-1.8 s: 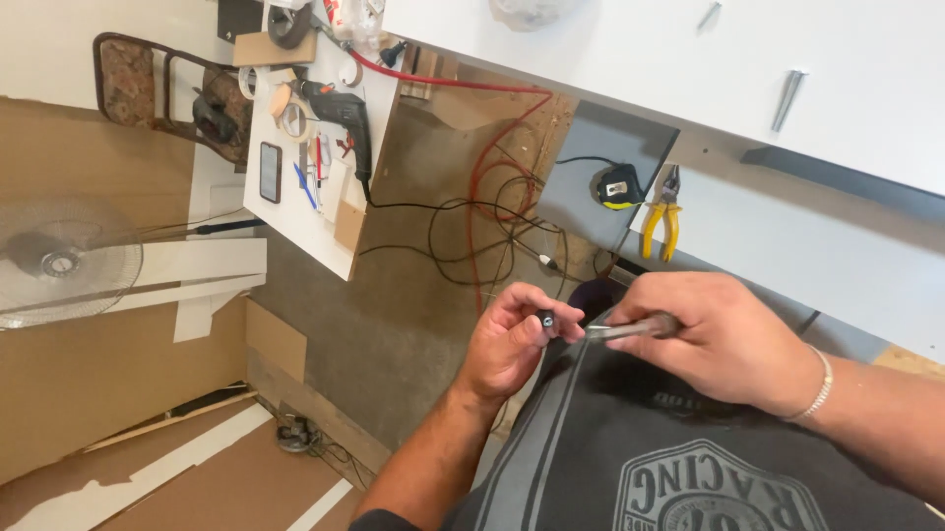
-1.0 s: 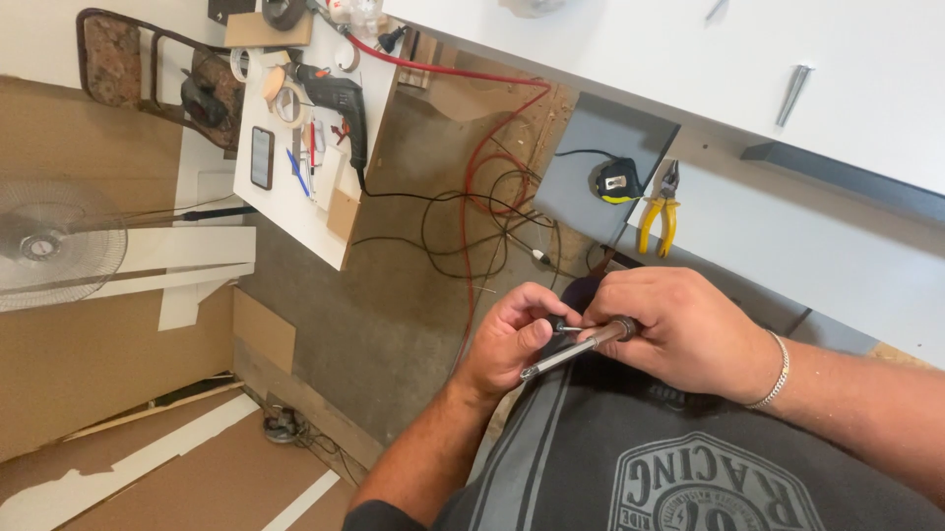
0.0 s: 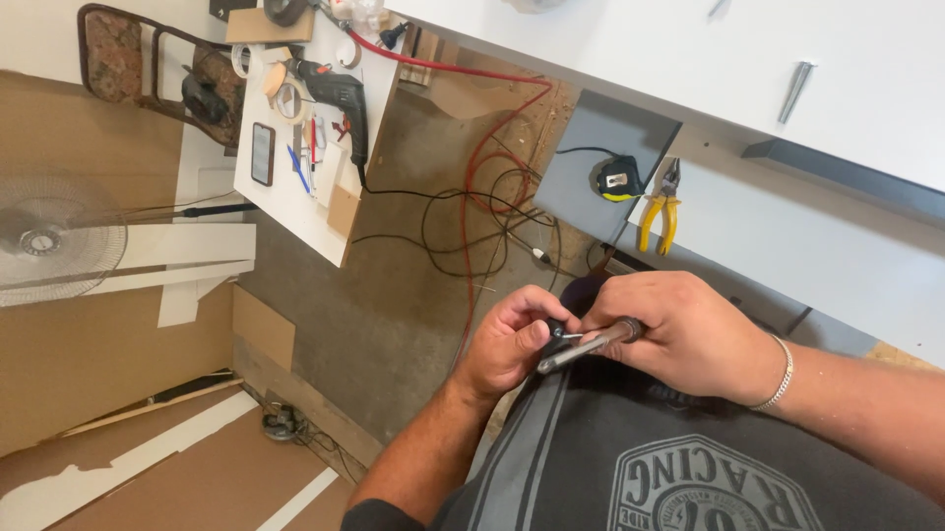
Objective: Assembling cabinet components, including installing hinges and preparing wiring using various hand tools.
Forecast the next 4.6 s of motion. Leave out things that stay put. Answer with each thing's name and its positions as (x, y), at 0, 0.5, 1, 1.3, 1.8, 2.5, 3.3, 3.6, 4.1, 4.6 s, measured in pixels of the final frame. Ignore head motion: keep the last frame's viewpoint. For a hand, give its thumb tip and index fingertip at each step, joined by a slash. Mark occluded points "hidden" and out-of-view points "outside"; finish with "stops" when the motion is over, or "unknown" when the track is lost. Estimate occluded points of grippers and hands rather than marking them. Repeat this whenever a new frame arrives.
brown-handled screwdriver: (596, 344) (619, 321) (611, 332) (635, 265) (695, 216) (693, 219) (821, 246) (824, 242) (829, 233) (829, 233)
yellow-handled pliers: (663, 202) (663, 202) (663, 202) (663, 202) (663, 202) (663, 202) (663, 202) (663, 202) (640, 186) (658, 190)
small silver screw: (571, 336) (576, 336) (577, 335) (583, 312) (623, 267) (631, 261) (591, 262) (601, 262) (574, 226) (564, 208)
left hand: (545, 326)/(561, 313) (542, 327)/(560, 313) (547, 328)/(560, 312) (571, 310)/(584, 296) (620, 275)/(632, 262) (639, 268)/(643, 270) (593, 271)/(588, 275) (600, 277)/(601, 274) (572, 238)/(567, 233) (559, 219)/(554, 212)
right hand: (577, 344)/(598, 338) (583, 338)/(598, 337) (586, 341)/(591, 330) (588, 312)/(597, 315) (634, 265)/(635, 298) (638, 265)/(642, 305) (844, 250)/(828, 235) (826, 248)/(833, 229) (627, 225)/(680, 171) (668, 228)/(707, 208)

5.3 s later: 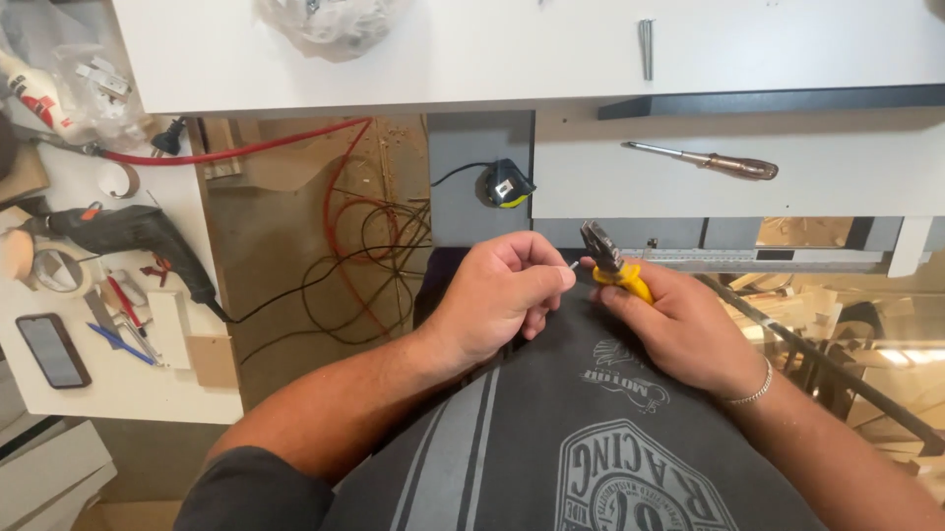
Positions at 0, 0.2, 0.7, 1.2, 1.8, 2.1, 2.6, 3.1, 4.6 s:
yellow-handled pliers: (613, 267) (617, 262) (620, 266) (623, 272) (613, 282) (608, 284) (609, 289) (616, 305) (635, 322)
small silver screw: (573, 265) (578, 264) (586, 268) (582, 272) (582, 277) (581, 278) (588, 281) (604, 296) hidden
left hand: (564, 279)/(564, 278) (567, 278)/(571, 283) (576, 273)/(578, 283) (573, 278)/(574, 291) (571, 282)/(574, 296) (571, 283)/(573, 300) (583, 290)/(591, 295) (599, 300)/(587, 317) (625, 310)/(600, 325)
right hand: (609, 292)/(588, 281) (603, 295)/(581, 284) (596, 299)/(574, 296) (599, 299)/(579, 271) (594, 302)/(576, 261) (595, 303)/(578, 262) (592, 303)/(586, 296) (596, 307)/(602, 321) (616, 306)/(593, 259)

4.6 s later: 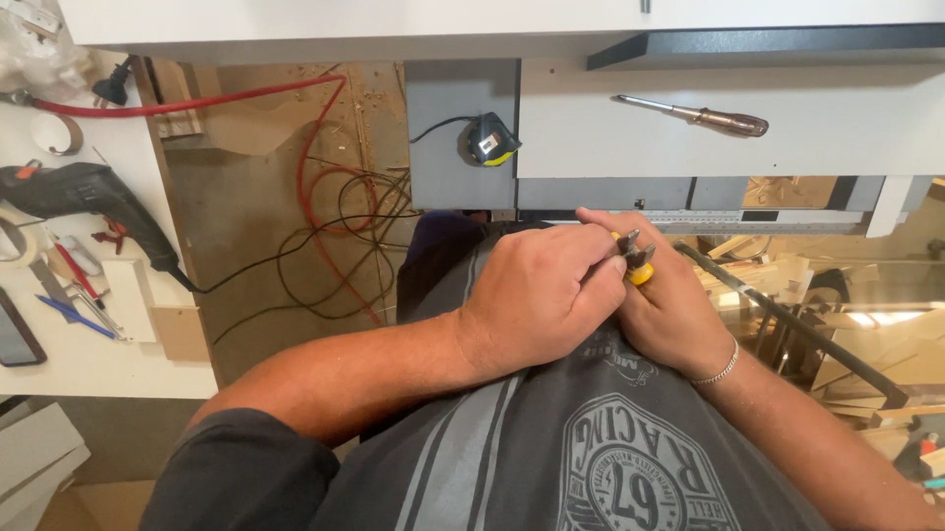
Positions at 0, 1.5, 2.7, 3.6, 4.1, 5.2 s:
yellow-handled pliers: (636, 261) (629, 265) (709, 279) (643, 272) (645, 272) (647, 262)
small silver screw: hidden hidden (627, 277) (613, 265) (607, 261) (606, 246)
left hand: (618, 259)/(591, 278) (596, 258)/(600, 276) (617, 274)/(612, 296) (604, 264)/(597, 286) (600, 260)/(595, 280) (598, 247)/(591, 274)
right hand: (606, 261)/(583, 211) (592, 267)/(595, 264) (638, 277)/(630, 258) (631, 285)/(621, 220) (630, 279)/(620, 222) (623, 267)/(619, 214)

